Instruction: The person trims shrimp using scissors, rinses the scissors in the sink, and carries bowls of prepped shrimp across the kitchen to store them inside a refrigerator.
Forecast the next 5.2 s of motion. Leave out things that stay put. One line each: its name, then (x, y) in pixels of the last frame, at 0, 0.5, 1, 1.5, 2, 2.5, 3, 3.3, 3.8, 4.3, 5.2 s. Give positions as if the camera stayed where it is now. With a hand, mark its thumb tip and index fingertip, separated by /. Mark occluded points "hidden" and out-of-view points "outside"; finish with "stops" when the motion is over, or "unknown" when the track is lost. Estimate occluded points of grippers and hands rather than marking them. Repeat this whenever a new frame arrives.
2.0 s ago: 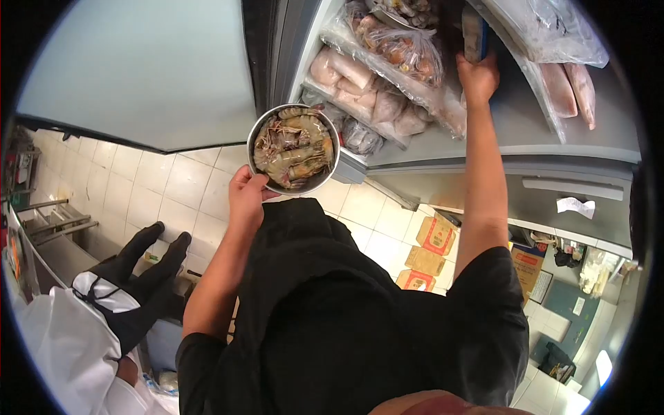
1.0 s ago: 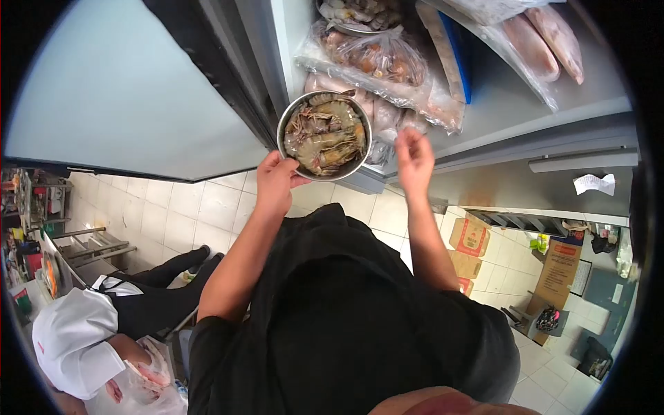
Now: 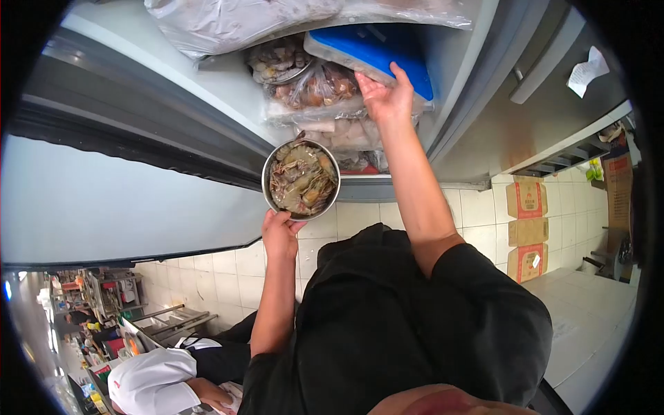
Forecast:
steel bowl of raw shrimp: (301, 179) (303, 181) (304, 180) (304, 180) (335, 147) (392, 70) (408, 59) stops
flat plastic container with blue lid: (371, 54) (388, 79) (388, 77) (399, 172) (448, 252) (515, 247) (522, 232) (520, 232) (500, 237) (475, 239) (345, 179)
left hand: (287, 211)/(286, 202) (288, 212)/(287, 204) (287, 210)/(287, 201) (285, 213)/(287, 203) (306, 179)/(305, 173) (371, 93)/(370, 87) (390, 68)/(390, 66) (332, 84)/(335, 85) (297, 79)/(305, 77) (310, 131)/(314, 131) (293, 259)/(296, 257)
right hand: (392, 65)/(377, 64) (412, 114)/(397, 102) (420, 121)/(407, 101) (450, 240)/(436, 199) (463, 328)/(471, 289) (513, 308)/(519, 278) (526, 289)/(527, 264) (525, 290)/(526, 265) (509, 296)/(513, 268) (486, 296)/(491, 269) (375, 210)/(373, 189)

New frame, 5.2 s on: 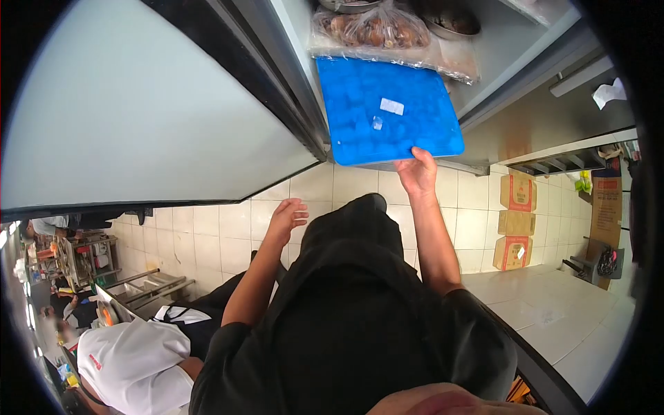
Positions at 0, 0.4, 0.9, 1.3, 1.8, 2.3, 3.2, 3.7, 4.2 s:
flat plastic container with blue lid: (388, 109) (390, 94) (390, 101) (394, 169) (388, 142) (375, 112) hidden hidden hidden
grey refrigerator door: (145, 124) (145, 124) (145, 124) (145, 124) (145, 124) (145, 124) (145, 124) (145, 124) (170, 131)
left hand: (298, 204)/(300, 202) (304, 194)/(306, 193) (323, 169)/(327, 168) (307, 192)/(311, 191) (296, 219)/(296, 218) (295, 231)/(294, 230) (301, 235)/(299, 234) (202, 217)/(202, 218) (118, 208)/(126, 192)
right hand: (415, 148)/(410, 128) (401, 121)/(400, 110) (400, 132)/(400, 121) (416, 208)/(408, 192) (400, 171)/(398, 160) (383, 107)/(383, 104) (371, 94)/(368, 94) (375, 117)/(372, 119) (422, 216)/(425, 217)

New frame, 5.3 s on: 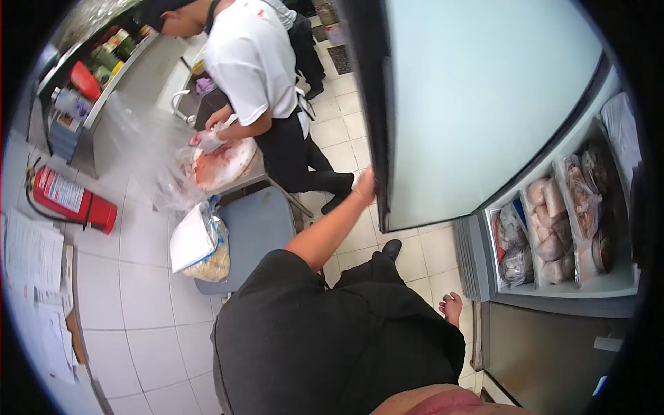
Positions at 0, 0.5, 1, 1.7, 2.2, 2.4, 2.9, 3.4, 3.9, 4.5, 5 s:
grey refrigerator door: (472, 109) (557, 201) (409, 23) stops
left hand: (378, 163)/(388, 167) (429, 249)/(429, 254) (376, 202)/(375, 207) (340, 173)/(340, 177) (346, 117)/(347, 121) (344, 110)/(345, 114) (335, 79)/(336, 81) (328, 61)/(329, 63) (323, 67)/(325, 68) (326, 54)/(328, 56) (330, 49)/(332, 50)
right hand: (446, 297)/(450, 293) (452, 296)/(448, 295) (462, 300)/(462, 299) (456, 214)/(453, 214) (443, 124)/(442, 125) (419, 87)/(418, 87) (429, 96)/(427, 99) (384, 38)/(383, 40) (366, 33)/(365, 36) (344, 23)/(343, 25) (347, 28)/(346, 31)

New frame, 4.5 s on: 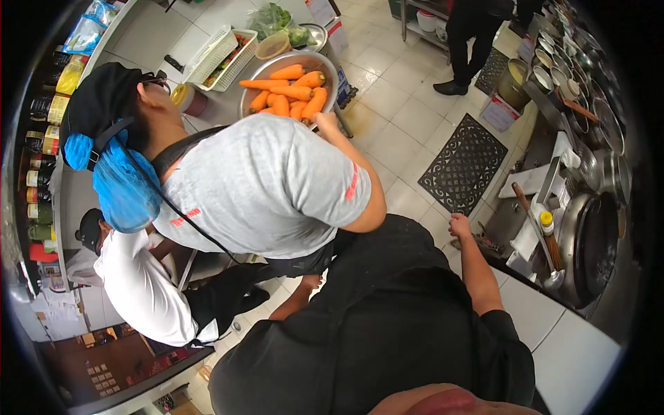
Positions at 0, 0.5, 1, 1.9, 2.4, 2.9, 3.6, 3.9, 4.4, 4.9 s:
left hand: (322, 270)/(325, 272) (325, 282)/(326, 284) (326, 280)/(327, 283) (325, 271)/(324, 271) (326, 267)/(326, 261) (327, 265)/(328, 261) (350, 267)/(349, 267) (374, 236)/(373, 237) (386, 198)/(385, 192) (340, 42)/(337, 41)
right hand: (451, 222)/(451, 216) (446, 229)/(443, 224) (445, 226)/(441, 222) (440, 218)/(439, 222) (440, 213)/(438, 216) (448, 207)/(446, 210) (471, 171)/(469, 171) (482, 136)/(479, 134) (483, 114)/(481, 115) (477, 73)/(475, 75)

